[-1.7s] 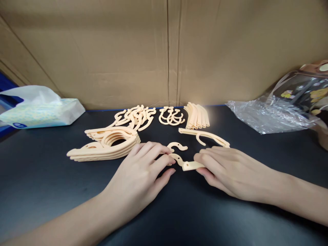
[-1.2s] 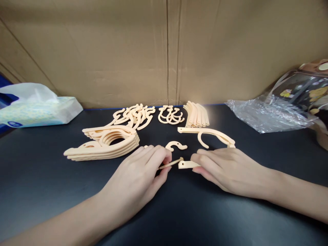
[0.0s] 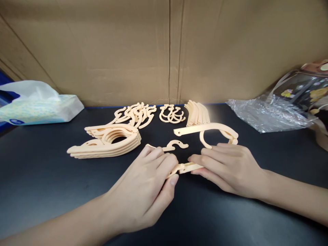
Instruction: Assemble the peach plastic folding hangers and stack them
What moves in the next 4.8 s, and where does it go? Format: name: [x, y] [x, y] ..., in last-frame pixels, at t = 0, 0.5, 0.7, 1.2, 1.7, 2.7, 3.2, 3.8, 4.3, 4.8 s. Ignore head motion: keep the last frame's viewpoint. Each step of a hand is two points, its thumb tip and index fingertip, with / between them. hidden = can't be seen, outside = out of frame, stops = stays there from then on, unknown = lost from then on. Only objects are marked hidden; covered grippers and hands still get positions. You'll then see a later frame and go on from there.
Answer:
peach folding hanger frame with hook: [217, 138] [219, 140] [218, 140] [214, 144] [214, 145] [210, 153] stops
peach notched hanger extension arm: [172, 172] [173, 172] [174, 174] [173, 176] [172, 178] [173, 180] [172, 181] [172, 182] [172, 185] [172, 186]
left hand: [175, 175]/[174, 186] [175, 175]/[175, 185] [175, 177]/[175, 185] [184, 181]/[168, 184] [182, 182]/[165, 186] [181, 188]/[161, 185] [182, 186]/[163, 185] [179, 182]/[162, 184] [178, 183]/[162, 187] [177, 184]/[176, 176]
right hand: [196, 169]/[194, 163] [197, 171]/[192, 165] [197, 172]/[192, 165] [195, 178]/[191, 171] [196, 179]/[190, 172] [197, 184]/[193, 181] [196, 183]/[188, 176] [194, 184]/[189, 177] [195, 185]/[189, 176] [195, 192]/[187, 172]

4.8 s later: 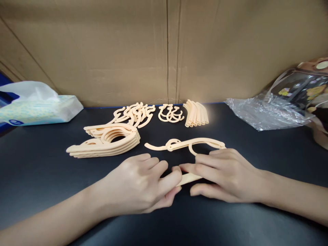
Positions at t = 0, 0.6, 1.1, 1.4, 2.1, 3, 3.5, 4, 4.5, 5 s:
peach folding hanger frame with hook: [206, 150] [213, 151] [216, 153] [210, 149] [205, 151] [201, 150] [198, 149] [191, 152] [190, 152] [186, 157]
peach notched hanger extension arm: [170, 183] [165, 165] [163, 141] [175, 140] [176, 145] [180, 161] hidden hidden hidden hidden
peach notched hanger extension arm: [167, 146] [167, 146] [167, 146] [167, 146] [167, 146] [167, 146] [167, 146] [167, 146] [167, 146] [174, 142]
left hand: [175, 182]/[175, 174] [172, 170]/[169, 166] [170, 180]/[180, 174] [160, 157]/[177, 156] [172, 168]/[172, 163] [168, 169]/[182, 166] [168, 165]/[181, 160] [166, 156]/[170, 154] [167, 155]/[175, 146] [173, 162]/[180, 152]
right hand: [193, 188]/[185, 170] [205, 132]/[204, 143] [203, 135]/[194, 135] [204, 133]/[194, 129] [202, 135]/[191, 130] [200, 138]/[192, 131] [198, 143]/[189, 131] [197, 152]/[183, 142] [196, 169]/[182, 146] [197, 178]/[181, 147]

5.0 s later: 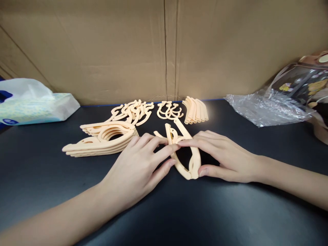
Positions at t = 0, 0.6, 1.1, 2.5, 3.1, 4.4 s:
peach folding hanger frame with hook: [185, 154] [171, 157] [170, 154] [169, 159] [171, 157] [175, 156]
peach notched hanger extension arm: [173, 139] [199, 144] [197, 143] [222, 145] [217, 145] [215, 158]
left hand: [172, 160]/[179, 149] [167, 155]/[168, 153] [170, 156]/[172, 149] [176, 172]/[174, 164] [178, 169]/[175, 172] [183, 172]/[177, 172]
right hand: [196, 176]/[180, 145] [199, 142]/[205, 143] [192, 166]/[181, 151] [229, 148]/[217, 156] [215, 152]/[203, 148] [207, 162]/[210, 166]

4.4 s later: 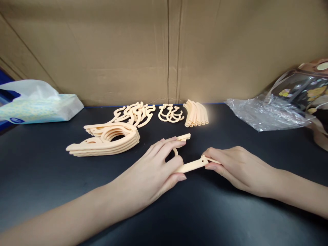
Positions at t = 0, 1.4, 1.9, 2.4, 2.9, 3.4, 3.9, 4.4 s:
peach notched hanger extension arm: [214, 161] [212, 164] [213, 162] [214, 163] [212, 167] [214, 167] stops
right hand: [207, 165]/[210, 169] [208, 170]/[208, 166] [204, 167]/[211, 169] [205, 170]/[212, 176] [207, 170]/[206, 169] [206, 170]/[208, 168] [206, 169]/[209, 170] [206, 169]/[210, 171]

